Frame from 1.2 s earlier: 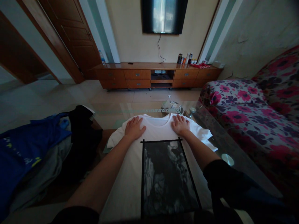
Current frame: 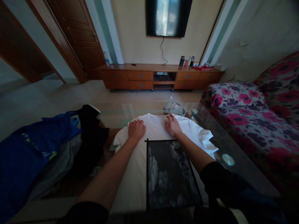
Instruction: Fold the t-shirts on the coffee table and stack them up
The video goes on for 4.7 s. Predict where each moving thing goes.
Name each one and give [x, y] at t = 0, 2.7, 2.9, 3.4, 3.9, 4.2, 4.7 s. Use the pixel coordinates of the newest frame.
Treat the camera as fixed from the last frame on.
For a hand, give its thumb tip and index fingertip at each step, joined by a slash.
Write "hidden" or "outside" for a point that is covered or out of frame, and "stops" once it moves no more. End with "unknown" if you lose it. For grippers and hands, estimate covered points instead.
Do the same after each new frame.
white t-shirt with black picture print: [164, 162] [167, 164] [166, 167] [166, 165] [167, 171] [172, 178] [171, 170]
left hand: [144, 125]/[143, 124] [112, 153]/[109, 144] [112, 153]/[106, 140] [103, 157]/[99, 151] [102, 160]/[98, 156] [126, 153]/[126, 143] [128, 174]/[122, 180]
right hand: [166, 122]/[166, 117] [217, 146]/[219, 141] [201, 146]/[199, 137] [188, 150]/[187, 140] [189, 150]/[187, 140] unknown

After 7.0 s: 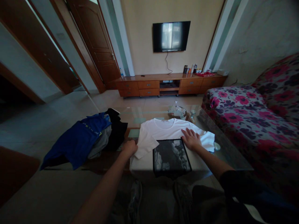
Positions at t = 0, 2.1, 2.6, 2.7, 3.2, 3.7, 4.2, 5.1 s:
white t-shirt with black picture print: [169, 148] [168, 147] [168, 146] [168, 146] [168, 147] [169, 147] [168, 146] [164, 144]
left hand: [135, 146]/[134, 146] [149, 134]/[145, 128] [149, 134]/[145, 128] [149, 134]/[146, 128] [149, 134]/[146, 128] [149, 134]/[145, 129] [149, 134]/[145, 128] [145, 125]/[141, 120]
right hand: [183, 136]/[183, 130] [207, 137]/[212, 138] [185, 137]/[184, 134] [182, 141]/[182, 138] [193, 141]/[198, 142] [195, 137]/[199, 134] [181, 135]/[184, 128] [176, 123]/[181, 119]

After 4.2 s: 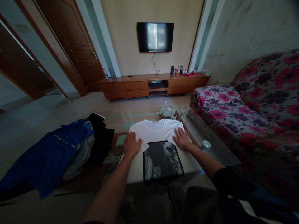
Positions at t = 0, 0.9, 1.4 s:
left hand: [140, 139]/[135, 133] [135, 130]/[130, 125] [134, 129]/[131, 124]
right hand: [174, 137]/[176, 129] [168, 125]/[172, 120] [169, 125]/[173, 120]

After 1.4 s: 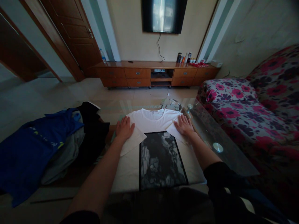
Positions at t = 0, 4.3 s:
white t-shirt with black picture print: [158, 148] [158, 167]
left hand: [133, 124]/[129, 118] [104, 180]/[106, 179]
right hand: [175, 122]/[180, 117] [214, 169]/[215, 166]

